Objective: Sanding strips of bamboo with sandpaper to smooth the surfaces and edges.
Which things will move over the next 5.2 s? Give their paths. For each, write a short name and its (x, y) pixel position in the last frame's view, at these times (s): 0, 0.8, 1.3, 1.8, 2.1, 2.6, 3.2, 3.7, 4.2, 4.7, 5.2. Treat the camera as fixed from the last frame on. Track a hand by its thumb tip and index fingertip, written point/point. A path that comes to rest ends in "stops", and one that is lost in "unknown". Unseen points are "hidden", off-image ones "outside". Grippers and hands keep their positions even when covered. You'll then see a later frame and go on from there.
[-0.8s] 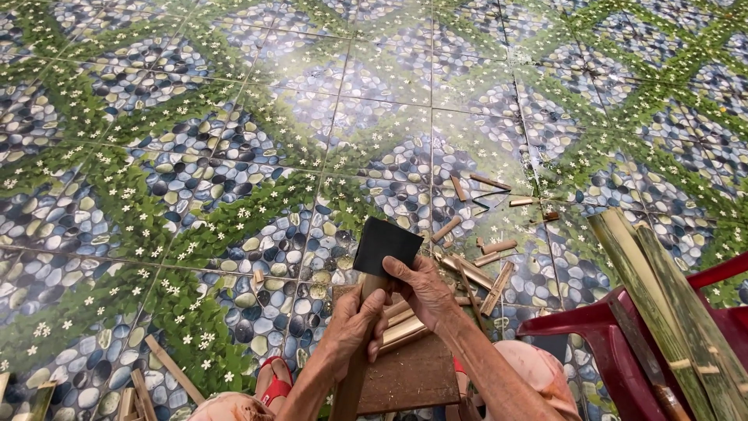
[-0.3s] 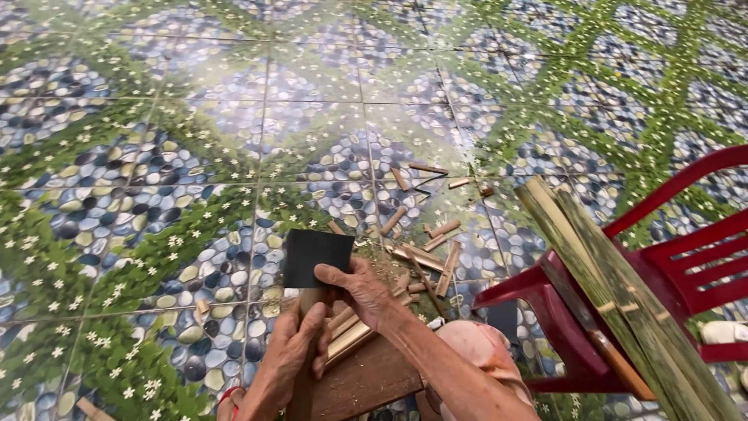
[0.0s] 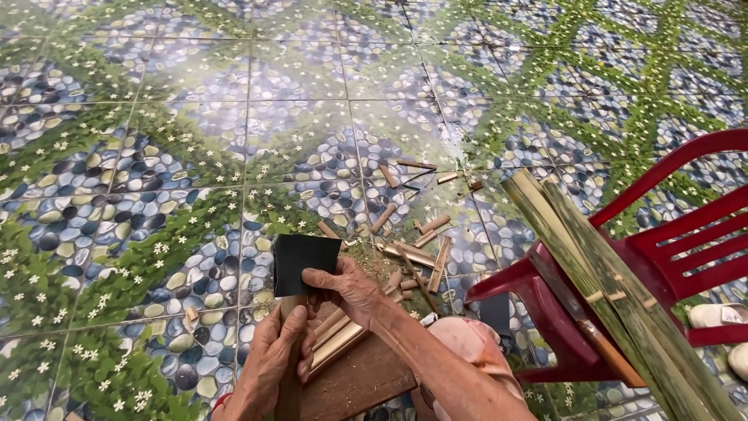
black sandpaper sheet: (305, 264) (304, 263) (302, 266) (301, 264) (299, 268) (300, 266) (303, 258) (300, 258) (301, 265) (307, 258) (310, 246)
short split bamboo strip: (291, 370) (288, 363) (287, 365) (286, 363) (283, 368) (282, 369) (285, 360) (290, 362) (289, 367) (277, 358) (282, 353)
left hand: (304, 307)/(311, 316) (299, 303)/(310, 316) (304, 309)/(311, 318) (306, 314)/(293, 304) (304, 309)/(299, 327) (301, 312)/(295, 320) (308, 311)/(292, 302) (311, 311)/(311, 322) (310, 310)/(307, 323) (306, 316)/(299, 300) (312, 314)/(309, 304)
right hand: (304, 277)/(308, 281) (306, 274)/(309, 283) (302, 276)/(303, 283) (299, 274)/(305, 286) (295, 278)/(306, 289) (295, 274)/(307, 299) (297, 268)/(334, 294) (300, 273)/(337, 287) (298, 274)/(329, 294) (310, 264)/(302, 271) (310, 254)/(313, 277)

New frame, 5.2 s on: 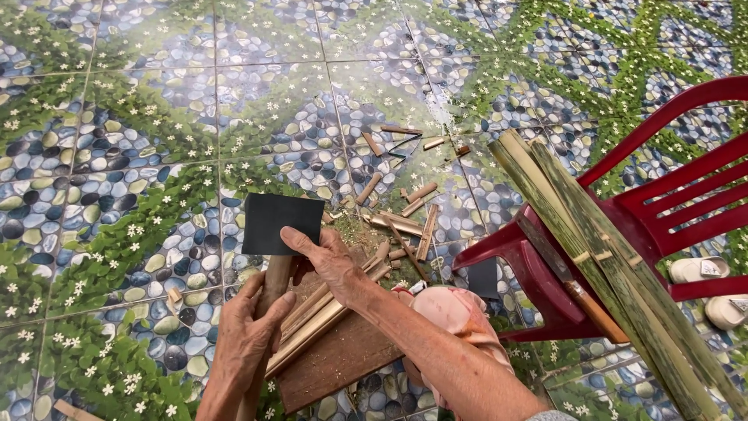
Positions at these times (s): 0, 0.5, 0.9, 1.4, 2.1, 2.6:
black sandpaper sheet: (283, 225) (287, 217) (280, 221) (279, 222) (300, 202) (247, 282)
short split bamboo strip: (261, 337) (261, 339) (270, 345) (271, 345) (271, 337) (125, 310)
left hand: (291, 295)/(288, 285) (283, 300)/(292, 274) (277, 291)/(295, 287) (284, 291)/(305, 296) (277, 289)/(296, 290) (85, 296)/(104, 284)
right hand: (283, 233)/(289, 257) (293, 231)/(298, 253) (285, 243)/(290, 254) (284, 244)/(288, 252) (300, 224)/(296, 235) (264, 293)/(264, 297)

